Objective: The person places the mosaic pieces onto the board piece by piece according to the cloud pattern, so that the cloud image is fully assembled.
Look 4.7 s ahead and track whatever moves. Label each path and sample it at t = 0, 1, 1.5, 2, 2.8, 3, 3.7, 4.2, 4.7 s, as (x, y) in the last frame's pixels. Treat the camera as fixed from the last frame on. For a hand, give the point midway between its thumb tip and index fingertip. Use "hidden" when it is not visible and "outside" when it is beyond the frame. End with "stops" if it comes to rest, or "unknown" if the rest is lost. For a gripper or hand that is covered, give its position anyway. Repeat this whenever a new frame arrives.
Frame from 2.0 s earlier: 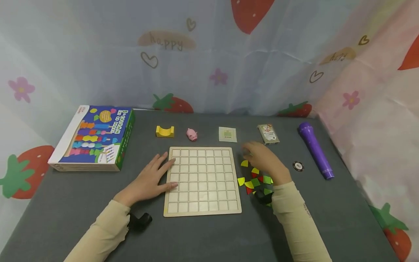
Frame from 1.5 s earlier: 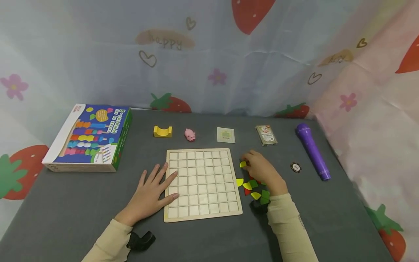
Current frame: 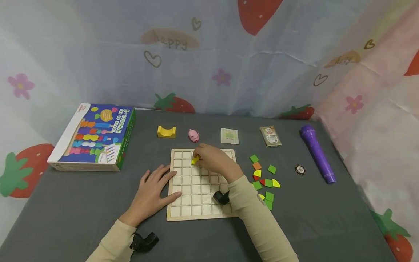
orange square mosaic piece: (257, 166) (257, 166) (257, 166) (257, 166) (257, 166) (256, 165) (254, 165) (224, 158) (206, 161)
right hand: (193, 159) (194, 160) (196, 160) (232, 156) (254, 166) (252, 166) (247, 164) (220, 160) (204, 160)

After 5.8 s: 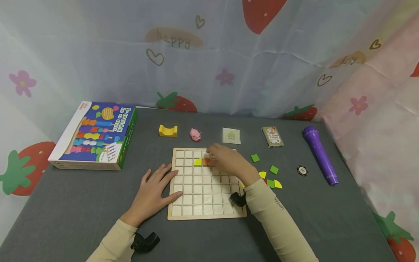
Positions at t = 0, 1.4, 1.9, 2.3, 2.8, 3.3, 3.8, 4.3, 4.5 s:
yellow quarter-circle mosaic piece: hidden (261, 170) (243, 159) (220, 160) (216, 161) stops
right hand: (207, 157) (253, 168) (239, 158) (216, 159) (211, 160) (208, 160) (217, 154) (246, 159) (244, 171)

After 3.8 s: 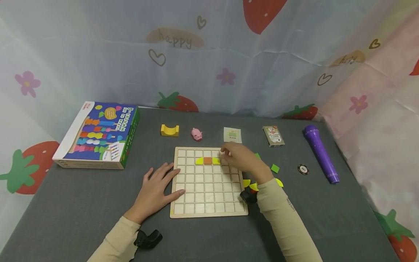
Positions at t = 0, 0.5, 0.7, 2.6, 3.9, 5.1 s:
yellow quarter-circle mosaic piece: (246, 183) (246, 183) (246, 183) (229, 166) (224, 168) (225, 169)
right hand: (219, 153) (247, 158) (245, 170) (228, 162) (222, 168) (269, 178)

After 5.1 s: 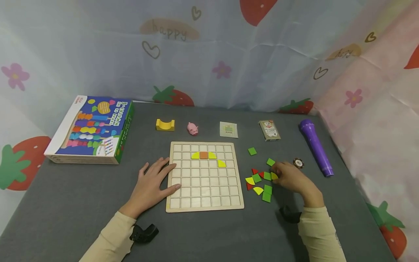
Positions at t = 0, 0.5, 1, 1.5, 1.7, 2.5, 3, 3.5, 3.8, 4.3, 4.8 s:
yellow quarter-circle mosaic piece: (274, 176) (274, 177) (274, 178) (251, 170) (238, 170) (223, 171) stops
yellow quarter-circle mosaic piece: (250, 180) (250, 180) (250, 180) (250, 180) (250, 180) (250, 180) (250, 180) (250, 180) (250, 180) (248, 177) (244, 174)
right hand: (265, 173) (264, 173) (266, 176) (244, 170) (232, 170) (219, 169) (220, 168) (224, 166) (242, 168) (243, 176) (238, 172)

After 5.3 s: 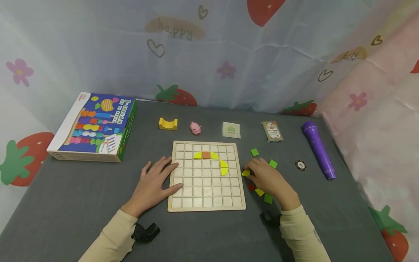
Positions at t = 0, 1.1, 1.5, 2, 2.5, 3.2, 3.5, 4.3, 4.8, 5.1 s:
yellow quarter-circle mosaic piece: (246, 173) (196, 162) (188, 163) stops
yellow quarter-circle mosaic piece: (260, 192) (260, 192) (260, 192) (260, 192) (260, 192) hidden hidden (259, 189) (244, 178) (228, 172)
right hand: (241, 171) (196, 162) (189, 161) (188, 162) (188, 163) (218, 166) (245, 184) (252, 188) (236, 176) (221, 172)

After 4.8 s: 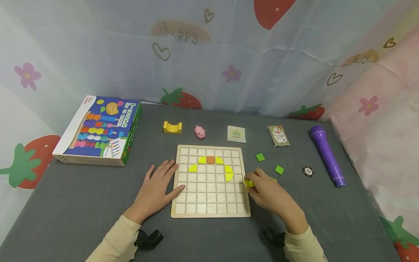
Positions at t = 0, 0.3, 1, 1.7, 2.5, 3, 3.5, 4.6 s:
yellow quarter-circle mosaic piece: (249, 183) (233, 178) (205, 170) (196, 176) stops
right hand: (240, 182) (226, 177) (203, 170) (197, 173) (197, 180) (194, 178) (202, 167) (252, 153)

